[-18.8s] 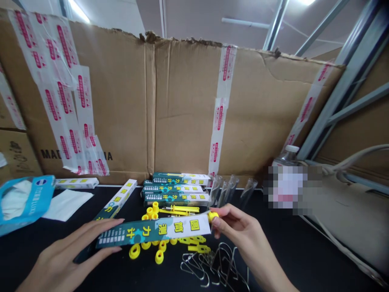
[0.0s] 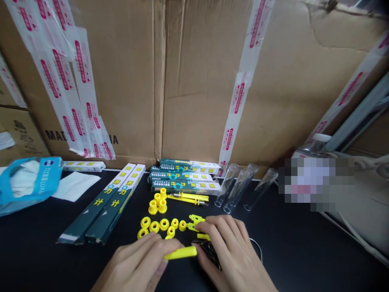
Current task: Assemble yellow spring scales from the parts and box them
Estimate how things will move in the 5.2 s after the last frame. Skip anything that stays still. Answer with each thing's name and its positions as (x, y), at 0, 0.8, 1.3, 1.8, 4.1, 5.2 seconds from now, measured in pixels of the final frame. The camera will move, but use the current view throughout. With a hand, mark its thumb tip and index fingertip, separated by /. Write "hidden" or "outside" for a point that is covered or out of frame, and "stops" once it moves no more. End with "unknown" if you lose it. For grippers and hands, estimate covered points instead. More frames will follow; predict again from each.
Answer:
yellow rod with metal spring: (181, 253) (201, 235) (210, 226) (203, 220) (197, 259) (162, 222)
yellow ring cap: (164, 224) (164, 224) hidden hidden (175, 267) (163, 238)

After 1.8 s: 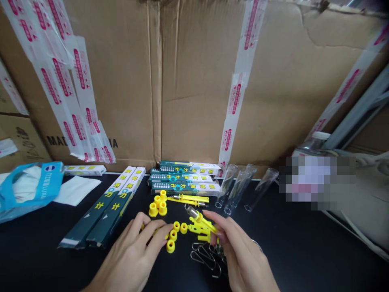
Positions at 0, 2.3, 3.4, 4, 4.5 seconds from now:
yellow rod with metal spring: (203, 221) (197, 261) (162, 224) stops
yellow ring cap: hidden (176, 270) (164, 240) (166, 249) (168, 243)
left hand: (153, 236)/(170, 225) (188, 285)/(181, 271) (172, 234)/(173, 239) (175, 256)/(171, 243) (177, 250)/(174, 237)

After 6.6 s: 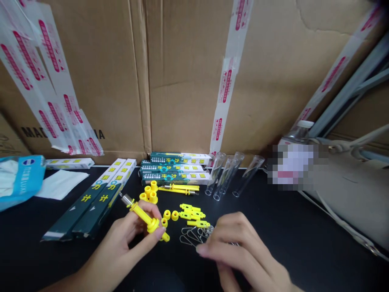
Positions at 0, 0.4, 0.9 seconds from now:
left hand: (162, 224)/(159, 225) (162, 230)/(165, 225) (162, 231)/(163, 240)

